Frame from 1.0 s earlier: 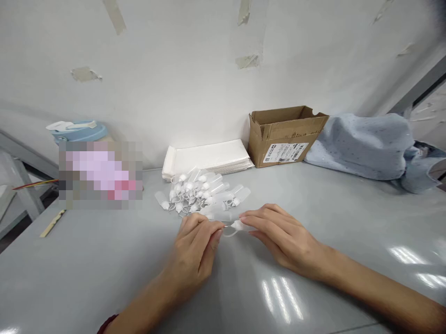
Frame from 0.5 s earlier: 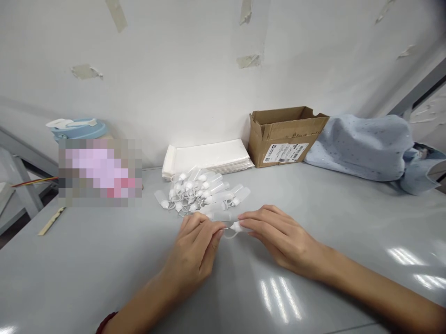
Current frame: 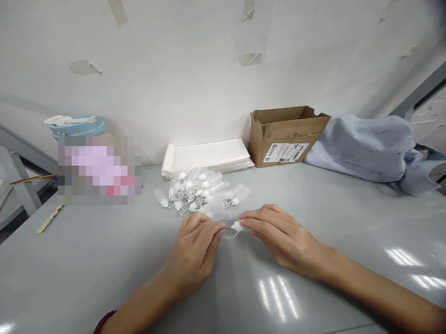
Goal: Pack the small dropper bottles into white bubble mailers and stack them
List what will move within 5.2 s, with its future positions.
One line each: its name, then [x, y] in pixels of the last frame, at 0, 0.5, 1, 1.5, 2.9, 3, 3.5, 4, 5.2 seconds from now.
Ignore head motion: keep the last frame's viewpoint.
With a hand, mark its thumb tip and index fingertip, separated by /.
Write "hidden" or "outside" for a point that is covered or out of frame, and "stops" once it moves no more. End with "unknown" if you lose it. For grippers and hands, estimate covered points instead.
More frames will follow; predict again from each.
small clear dropper bottle: [244, 225] [244, 228] [242, 233] [247, 229] [246, 246] [246, 245] stops
left hand: [218, 233]/[228, 232] [220, 233]/[230, 233] [221, 235]/[232, 238] [219, 236]/[227, 239] [220, 250]/[228, 260] [220, 248]/[229, 256] [221, 247]/[228, 257] [222, 250]/[230, 250] [220, 246]/[228, 252]
right hand: [264, 228]/[242, 225] [262, 229]/[240, 226] [260, 241]/[239, 234] [250, 235]/[243, 228] [251, 248]/[247, 246] [250, 247]/[247, 243] [252, 242]/[245, 239] [252, 243]/[245, 237] [258, 238]/[245, 237]

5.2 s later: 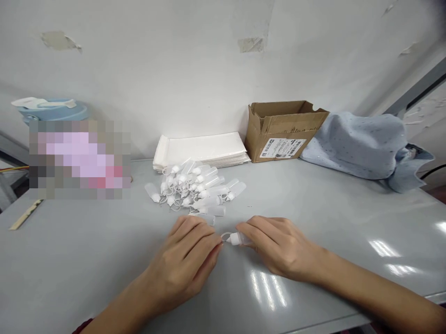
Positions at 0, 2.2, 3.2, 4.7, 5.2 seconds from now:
white bubble mailer: [201, 148] [201, 148] [194, 148] [261, 223] [263, 235]
left hand: [214, 242]/[222, 248] [195, 219]/[196, 226] [184, 210]/[182, 222] [223, 246]/[222, 255] [219, 246]/[212, 257]
right hand: [253, 234]/[240, 233] [246, 202]/[224, 197] [217, 162]/[214, 154] [255, 238]/[248, 192] [252, 249]/[240, 202]

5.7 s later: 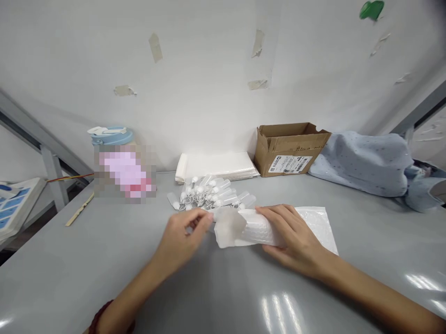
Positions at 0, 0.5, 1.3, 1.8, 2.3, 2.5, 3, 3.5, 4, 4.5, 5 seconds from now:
white bubble mailer: [273, 229] [281, 225] [280, 223] [281, 227] [281, 229] [279, 226] [281, 223] [281, 224] [283, 240] [283, 240] [285, 228]
small clear dropper bottle: hidden hidden [217, 214] [230, 233] [245, 228] hidden hidden hidden hidden hidden hidden
small clear dropper bottle: hidden hidden hidden hidden hidden hidden hidden [224, 213] [244, 241] hidden hidden
left hand: [209, 215]/[207, 226] [185, 180]/[186, 185] [207, 207]/[207, 216] [212, 215]/[210, 225] [236, 224]/[241, 226] [219, 205]/[223, 204] [199, 193]/[198, 197] [207, 211]/[205, 220] [233, 241]/[227, 263] [208, 197]/[212, 188] [193, 189]/[197, 189]
right hand: [267, 235]/[255, 210] [270, 231]/[258, 206] [267, 231]/[257, 202] [269, 236]/[255, 205] [268, 239]/[255, 208] [269, 236]/[257, 208] [273, 233]/[264, 204] [269, 234]/[259, 206] [267, 250]/[250, 224] [267, 249]/[252, 224] [269, 236]/[257, 211]

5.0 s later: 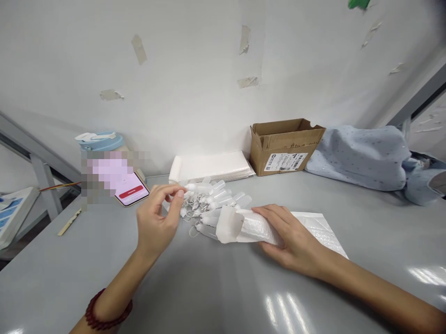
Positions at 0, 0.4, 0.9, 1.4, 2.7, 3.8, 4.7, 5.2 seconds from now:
white bubble mailer: [279, 230] [279, 227] [285, 235] [298, 255] [300, 254] [292, 273] [271, 267] [268, 277]
small clear dropper bottle: [199, 188] [230, 217] [238, 229] [250, 250] hidden hidden hidden hidden
left hand: [183, 193]/[188, 193] [209, 214]/[216, 222] [223, 221]/[225, 227] [234, 245]/[241, 252] [240, 252]/[228, 275] [243, 241]/[238, 220] [230, 223]/[230, 214] [242, 241]/[247, 233]
right hand: [264, 238]/[251, 212] [263, 234]/[252, 207] [259, 240]/[249, 214] [264, 223]/[265, 236] [256, 256]/[258, 263] [264, 222]/[265, 233] [267, 216]/[268, 222] [260, 227]/[255, 214]

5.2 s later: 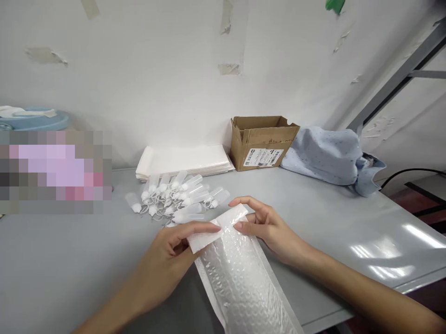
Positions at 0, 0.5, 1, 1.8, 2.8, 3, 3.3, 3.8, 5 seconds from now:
white bubble mailer: [240, 276] [300, 284] [269, 176] [267, 182] stops
white bubble mailer: [184, 160] [184, 160] [184, 160] [184, 160] [190, 160] [191, 160] [184, 158] [209, 179] [265, 229]
left hand: [216, 240]/[222, 231] [218, 263]/[225, 238] [236, 172]/[221, 187] unknown
right hand: [236, 224]/[232, 210] [240, 223]/[235, 222] [250, 211]/[238, 217] [246, 194]/[242, 205] [242, 218]/[240, 189] [242, 230]/[239, 184] [238, 229]/[233, 187] [264, 173]/[243, 181] [243, 251]/[229, 198]

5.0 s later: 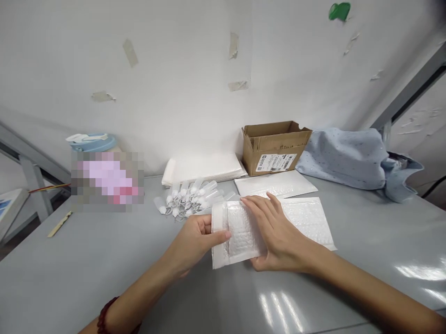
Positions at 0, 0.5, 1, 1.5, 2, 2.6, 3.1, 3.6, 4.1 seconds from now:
white bubble mailer: [272, 228] [265, 238] [272, 223] [275, 224] [272, 225] [266, 229] stops
small clear dropper bottle: hidden hidden hidden [204, 213] [220, 219] [239, 228] [239, 229] hidden hidden
small clear dropper bottle: hidden hidden hidden hidden hidden hidden [207, 211] [199, 223] [217, 223]
left hand: [235, 235]/[238, 225] [235, 245]/[230, 247] [198, 206]/[199, 205] [194, 206]/[198, 208] [202, 219]/[209, 222] [194, 204]/[197, 203] [204, 215]/[206, 208] [205, 222]/[217, 217] [216, 224]/[218, 220]
right hand: [255, 251]/[240, 201] [254, 256]/[236, 209] [258, 233]/[252, 195] [259, 232]/[250, 197] [256, 234]/[247, 202] [253, 237]/[245, 209] [252, 237]/[245, 208] [253, 237]/[245, 209] [252, 238]/[243, 212]

